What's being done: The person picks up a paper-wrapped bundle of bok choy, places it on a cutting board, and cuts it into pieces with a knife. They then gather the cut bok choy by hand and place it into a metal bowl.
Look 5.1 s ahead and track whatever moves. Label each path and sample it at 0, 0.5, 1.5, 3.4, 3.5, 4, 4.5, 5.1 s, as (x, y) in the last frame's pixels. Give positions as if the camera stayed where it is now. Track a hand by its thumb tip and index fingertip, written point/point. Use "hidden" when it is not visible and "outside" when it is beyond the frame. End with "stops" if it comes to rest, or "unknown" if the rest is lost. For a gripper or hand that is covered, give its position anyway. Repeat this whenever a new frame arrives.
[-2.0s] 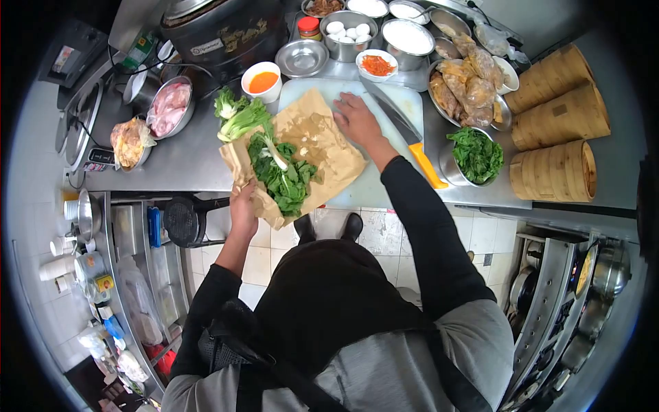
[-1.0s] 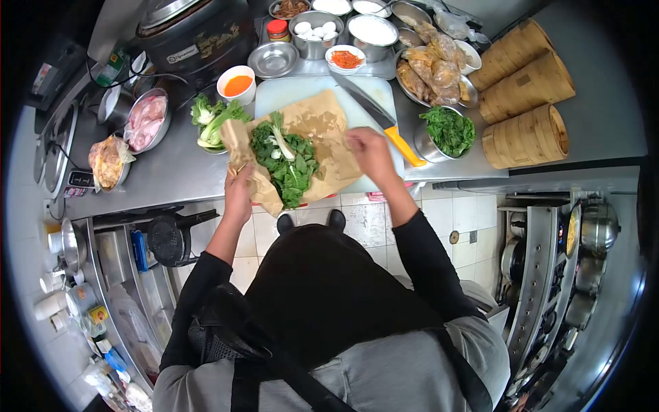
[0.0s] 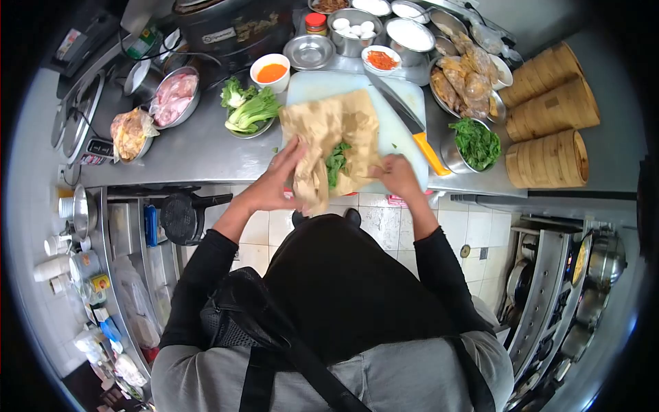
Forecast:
brown paper bundle of leafy greens: (329, 146) (332, 137) (355, 124) hidden hidden hidden hidden hidden
knife with yellow handle: (410, 122) (410, 122) (410, 122) (410, 122) (410, 122) (412, 122) (400, 141) (360, 189)
left hand: (306, 193)/(303, 142) (328, 140)/(320, 128) (353, 145)/(351, 107) (390, 234)/(390, 221) (371, 212)/(367, 195) (287, 158)/(281, 146) (301, 144)/(302, 141) (328, 157)/(307, 127)
right hand: (374, 165)/(384, 160) (318, 182)/(331, 123) (370, 132)/(381, 111) (457, 199)/(457, 200) (458, 209)/(461, 212) (422, 157)/(421, 135) (409, 174)/(412, 159) (368, 206)/(361, 212)

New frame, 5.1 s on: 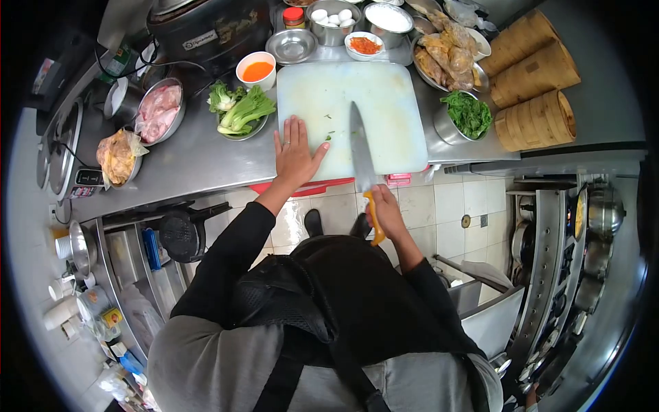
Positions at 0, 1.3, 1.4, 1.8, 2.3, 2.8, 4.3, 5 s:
knife with yellow handle: (364, 173) (456, 184) (457, 181) (459, 172) (441, 170) (405, 167) (368, 109) (369, 114)
small bunch of bok choy trimmings: (221, 98) (221, 98) (221, 98) (221, 98) (221, 98) (218, 94) (213, 101) (416, 209)
left hand: (330, 146)/(303, 119) (293, 274)/(292, 272) (302, 283)/(299, 280) (321, 288)/(318, 291) (242, 178)/(228, 169) (223, 101)/(204, 99) (215, 97)/(213, 95) (416, 194)/(415, 183)
right hand: (376, 188)/(370, 196) (458, 188)/(457, 186) (452, 171)/(451, 165) (461, 185)/(459, 172) (441, 242)/(449, 226) (404, 213)/(410, 192) (380, 151)/(391, 134) (411, 214)/(426, 198)

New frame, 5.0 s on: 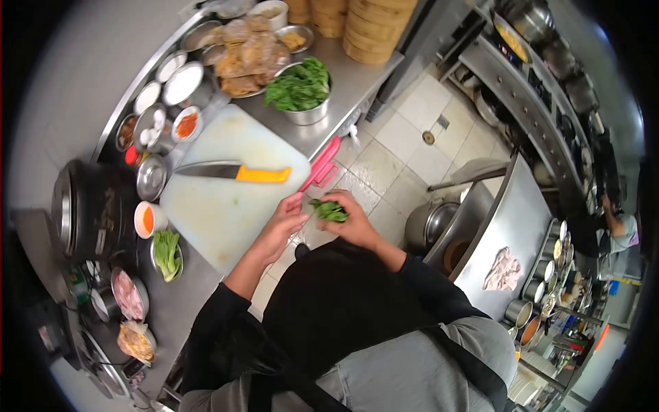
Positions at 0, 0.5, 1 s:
left hand: (301, 214)/(300, 199) (278, 242)/(276, 237) (179, 271)/(181, 271)
right hand: (323, 224)/(323, 199) (361, 119)/(356, 122) (320, 119)/(321, 91)

